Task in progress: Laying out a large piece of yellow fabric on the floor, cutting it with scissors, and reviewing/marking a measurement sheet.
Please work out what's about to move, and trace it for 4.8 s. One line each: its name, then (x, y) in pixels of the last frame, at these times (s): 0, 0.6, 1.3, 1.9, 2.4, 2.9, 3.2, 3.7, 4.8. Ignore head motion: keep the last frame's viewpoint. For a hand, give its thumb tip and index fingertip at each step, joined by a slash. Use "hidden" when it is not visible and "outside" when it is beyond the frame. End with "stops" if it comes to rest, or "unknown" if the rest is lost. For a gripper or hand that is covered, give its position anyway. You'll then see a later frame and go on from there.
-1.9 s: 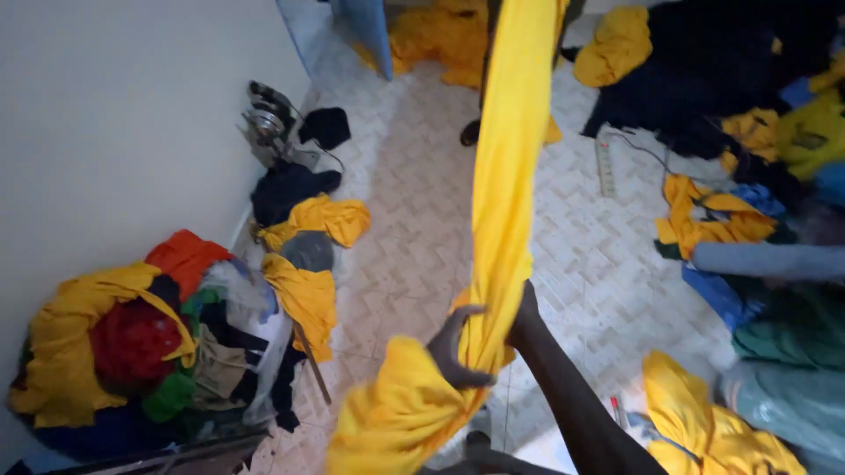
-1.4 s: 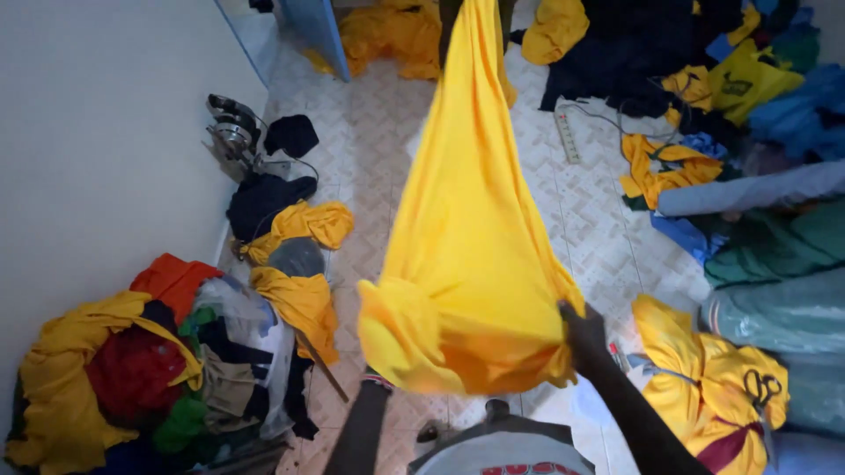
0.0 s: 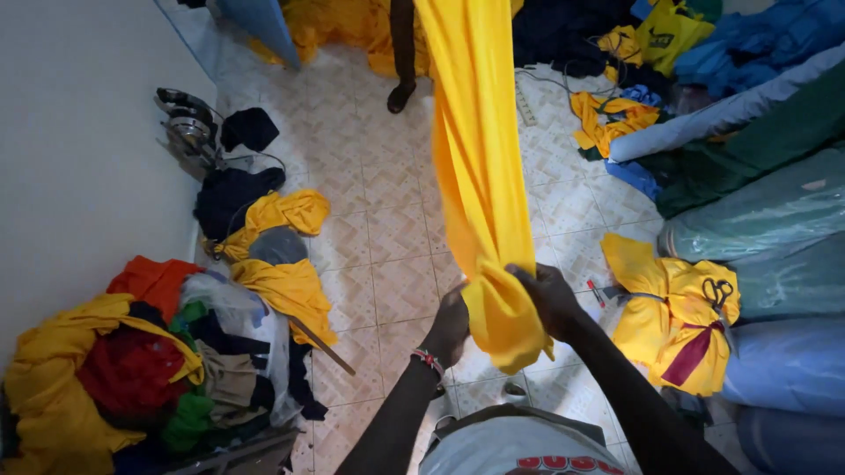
large yellow fabric sheet: (483, 178) (503, 146) (517, 192) (520, 260) (555, 261) (575, 351) outside (481, 301) (319, 319)
left hand: (417, 253)/(444, 255) (485, 253)/(482, 260) (396, 334)/(379, 329) (351, 379)/(354, 370) (513, 295)/(518, 301) (555, 364)/(550, 361) (516, 456)/(527, 411) (330, 406)/(324, 409) (415, 376)/(416, 390)
right hand: (511, 268)/(511, 279) (511, 290)/(508, 293) (643, 314)/(647, 319) (700, 311)/(694, 312) (526, 364)/(536, 355) (547, 347)/(537, 352) (512, 337)/(480, 349) (622, 346)/(628, 345) (414, 404)/(423, 415)

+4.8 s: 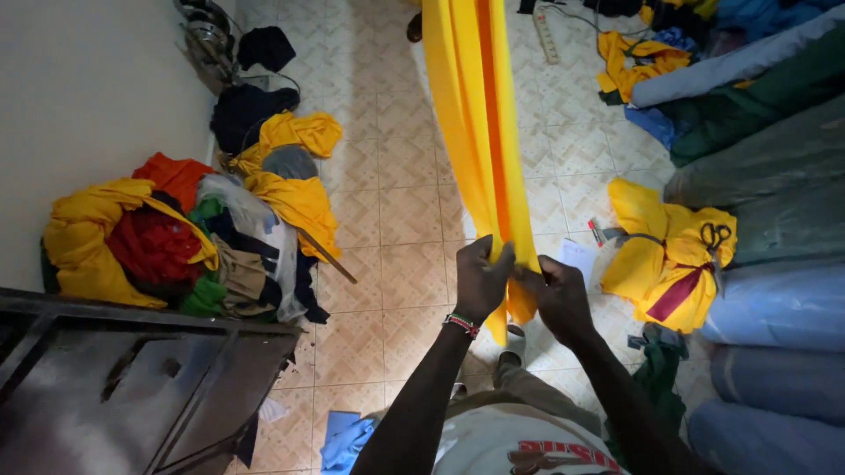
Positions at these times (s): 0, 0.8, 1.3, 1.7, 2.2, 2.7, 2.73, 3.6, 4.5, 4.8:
large yellow fabric sheet: (482, 145) (490, 148) (493, 149) (474, 145) (474, 145) (466, 135) (463, 134) (482, 133) (480, 133) (490, 130)
left hand: (509, 248)/(507, 261) (510, 230)/(493, 229) (508, 234)/(500, 239) (500, 226)/(494, 224) (491, 230)/(491, 231) (492, 232)/(494, 232) (491, 232)/(494, 232) (500, 236)/(503, 234) (508, 228)/(508, 224) (514, 230)/(517, 226)
right hand: (510, 270)/(517, 281) (515, 272)/(504, 273) (511, 269)/(504, 265) (510, 259)/(503, 251) (502, 248)/(498, 238) (506, 245)/(502, 235) (506, 246)/(501, 235) (510, 254)/(506, 245) (514, 240)/(513, 234) (523, 238)/(522, 230)

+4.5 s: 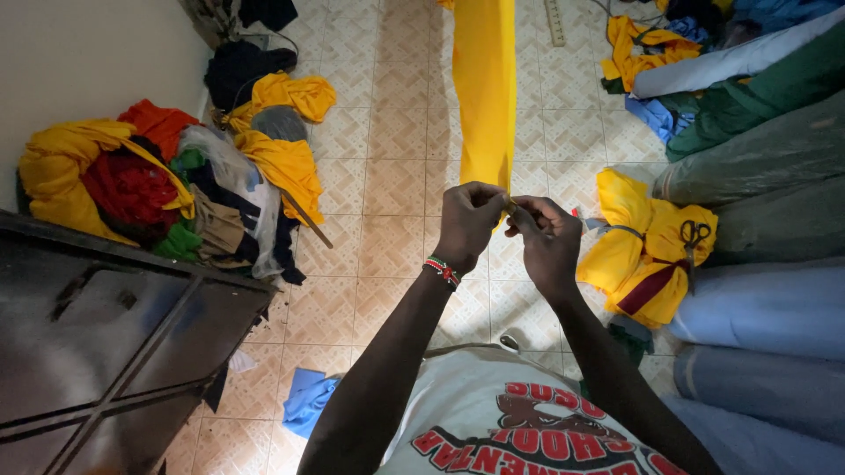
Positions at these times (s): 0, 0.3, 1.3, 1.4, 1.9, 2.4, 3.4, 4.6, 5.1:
large yellow fabric sheet: (485, 95) (495, 94) (506, 85) (508, 86) (521, 73) (522, 73) (525, 70) stops
left hand: (505, 196)/(505, 194) (511, 199)/(513, 196) (531, 176)/(533, 176) (534, 172)/(535, 172) (545, 146)/(546, 147) (551, 146)/(554, 146) stops
right hand: (511, 207)/(510, 202) (519, 207)/(519, 198) (539, 199)/(540, 193) (541, 199)/(541, 194) (557, 202)/(551, 199) (567, 187)/(560, 190) stops

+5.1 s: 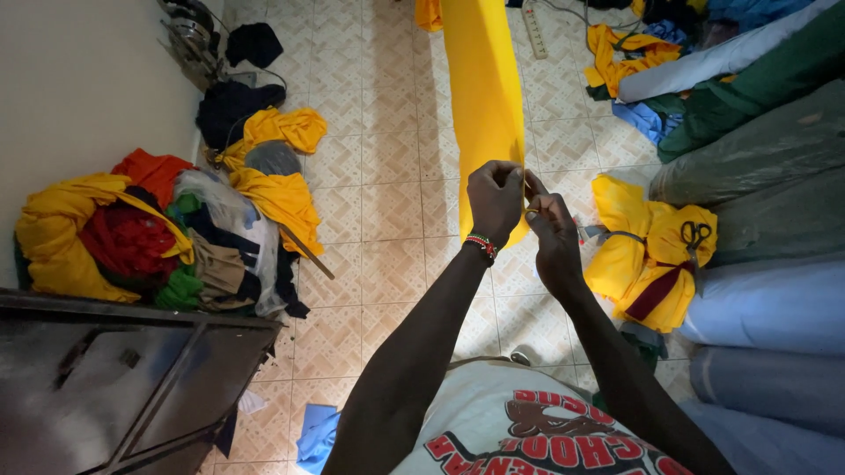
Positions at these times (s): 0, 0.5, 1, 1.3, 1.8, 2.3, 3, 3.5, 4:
large yellow fabric sheet: (486, 103) (486, 101) (495, 101) (506, 102) (523, 98) (537, 88) (548, 106) (548, 117) (393, 76)
left hand: (517, 173)/(521, 171) (515, 172)/(520, 170) (517, 175)/(521, 174) (521, 179)/(523, 180) (522, 181)/(523, 190) (525, 186)/(521, 190) (556, 176)/(534, 173) unknown
right hand: (530, 212)/(527, 214) (532, 217)/(530, 220) (531, 216)/(532, 220) (539, 219)/(541, 224) (552, 231)/(545, 226) (552, 231)/(547, 224) (590, 226)/(592, 222) (539, 229)/(522, 231) (564, 183)/(550, 192)

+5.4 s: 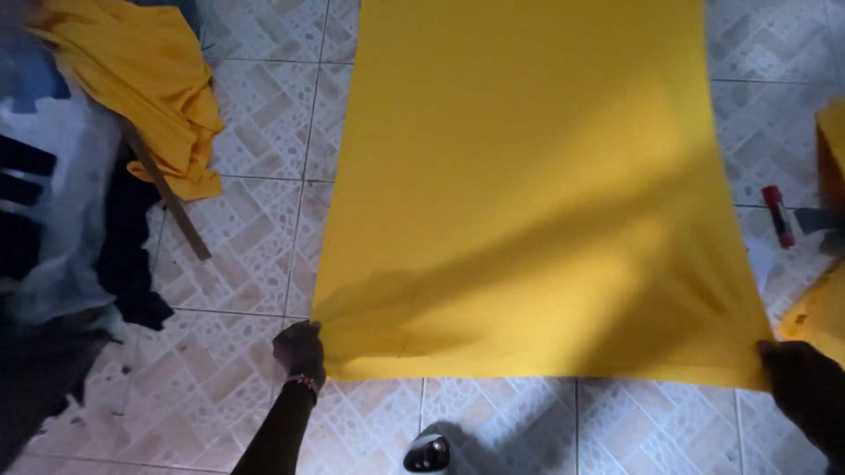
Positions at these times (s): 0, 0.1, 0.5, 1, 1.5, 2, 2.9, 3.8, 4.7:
large yellow fabric sheet: (528, 198) (523, 192) (525, 209) (513, 217) (518, 225) (510, 247) (517, 248) (531, 235) (528, 234)
left hand: (314, 321)/(313, 317) (316, 326)/(315, 322) (329, 334)/(324, 338) (322, 336)/(315, 351) (315, 338)/(306, 348) (326, 331)/(313, 351) (324, 349)/(320, 350) (335, 342)/(310, 345) (337, 340)/(326, 338)
right hand: (783, 337)/(784, 339) (754, 350)/(758, 359) (730, 365)/(735, 371) (720, 376)/(733, 383) (707, 378)/(720, 387) (739, 391)/(756, 394) (741, 353)/(744, 328) (712, 370)/(732, 367) (760, 403)/(715, 368)

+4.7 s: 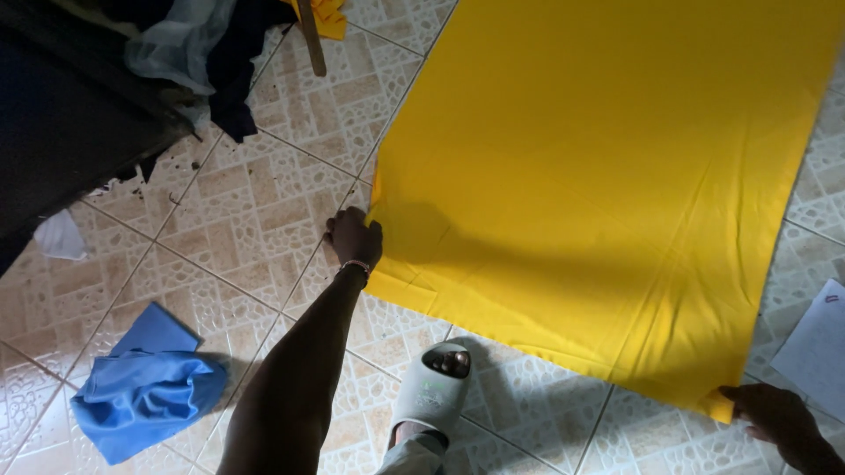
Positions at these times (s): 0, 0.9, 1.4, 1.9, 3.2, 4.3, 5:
large yellow fabric sheet: (601, 191) (592, 191) (589, 198) (587, 199) (622, 157) stops
left hand: (374, 226)/(364, 221) (358, 212)/(355, 217) (354, 219)/(350, 221) (349, 216)/(343, 217) (443, 229)/(446, 212) (560, 218)/(563, 188) outside/(499, 38)
right hand: (751, 432)/(720, 388) (735, 402)/(732, 405) (740, 406)/(740, 410) (734, 405)/(733, 413) (713, 331)/(726, 294) (628, 286)/(634, 266) (726, 266)/(708, 260)

